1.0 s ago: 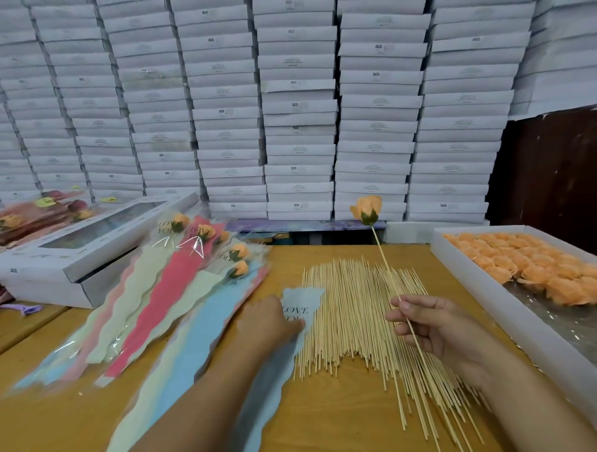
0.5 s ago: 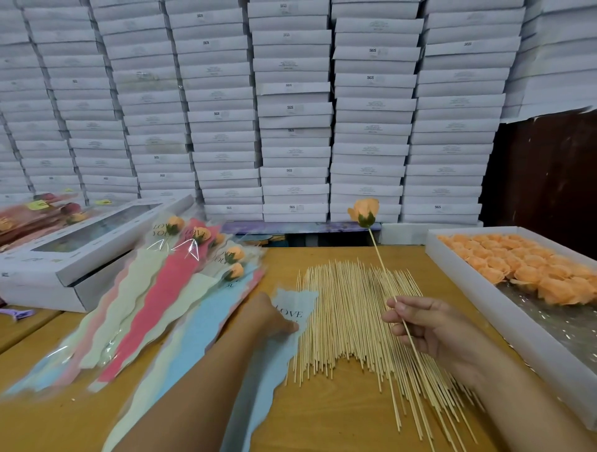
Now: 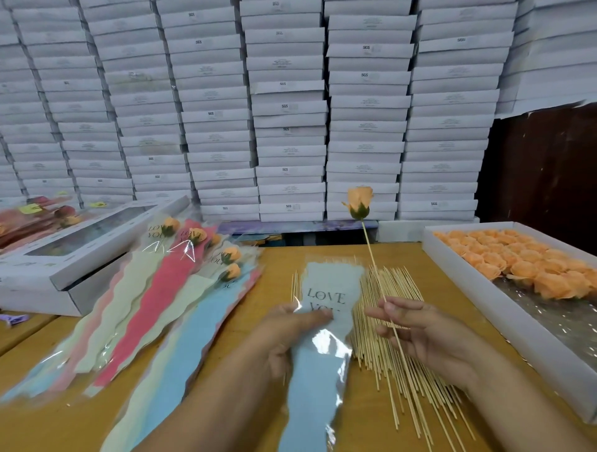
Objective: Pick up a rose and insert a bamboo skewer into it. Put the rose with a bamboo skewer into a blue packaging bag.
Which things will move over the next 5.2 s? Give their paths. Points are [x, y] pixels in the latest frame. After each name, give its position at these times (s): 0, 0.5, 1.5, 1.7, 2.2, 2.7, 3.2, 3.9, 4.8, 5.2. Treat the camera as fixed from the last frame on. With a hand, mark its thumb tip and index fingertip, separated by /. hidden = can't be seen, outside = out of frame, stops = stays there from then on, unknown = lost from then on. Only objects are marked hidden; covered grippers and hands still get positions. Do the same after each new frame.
orange rose on a bamboo skewer: [359, 202] [335, 210] [419, 119] [408, 100] [385, 142] [364, 166] [352, 193] [354, 227] [350, 263] [355, 271]
blue LOVE YOU packaging bag: [319, 377] [355, 413] [353, 435] [353, 438] [359, 441] [355, 440] [362, 444] [359, 444] [353, 442] [354, 444]
left hand: [336, 324]/[325, 317] [337, 305]/[337, 309] [363, 342]/[348, 321] [364, 347]/[350, 325] [357, 338]/[351, 326] [357, 338]/[347, 320] [360, 342]/[355, 327] [358, 346]/[350, 323] [358, 345]/[353, 324] [359, 353]/[352, 328]
right hand: [383, 314]/[371, 304] [376, 324]/[364, 319] [395, 219]/[392, 216] [382, 202]/[381, 199] [367, 236]/[367, 233] [346, 261]/[346, 258] [345, 253]/[342, 255] [345, 266]/[339, 275] [340, 287]/[335, 302] [357, 255]/[351, 251]

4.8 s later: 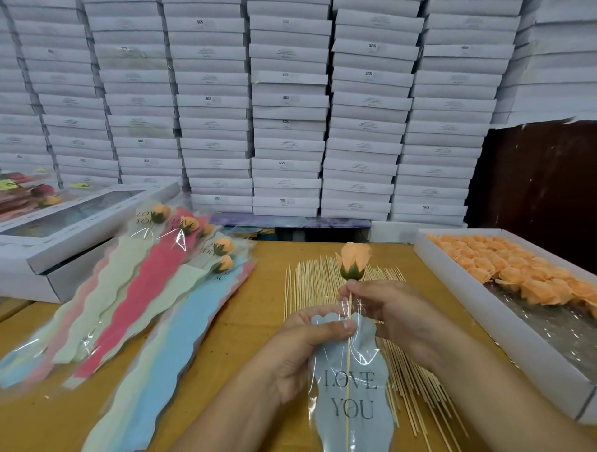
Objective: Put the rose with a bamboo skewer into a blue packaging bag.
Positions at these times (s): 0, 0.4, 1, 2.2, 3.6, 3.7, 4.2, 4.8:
orange rose on a bamboo skewer: [354, 260] [359, 269] [347, 303] [334, 373] [364, 255] [354, 250] [359, 241] [205, 218]
blue LOVE YOU packaging bag: [354, 440] [353, 441] [350, 441] [318, 440] [338, 350] [335, 344] [332, 336] [150, 291]
left hand: [362, 343]/[356, 322] [362, 350]/[353, 326] [358, 327]/[355, 323] [335, 309]/[334, 304] [342, 367]/[348, 371] [341, 357]/[349, 362] [336, 379]/[327, 387] [149, 303]/[144, 304]
right hand: [343, 284]/[337, 299] [362, 253]/[355, 248] [346, 294]/[342, 286] [323, 329]/[319, 339] [349, 304]/[344, 304] [341, 320]/[336, 321] [344, 308]/[340, 309] [434, 330]/[421, 322]

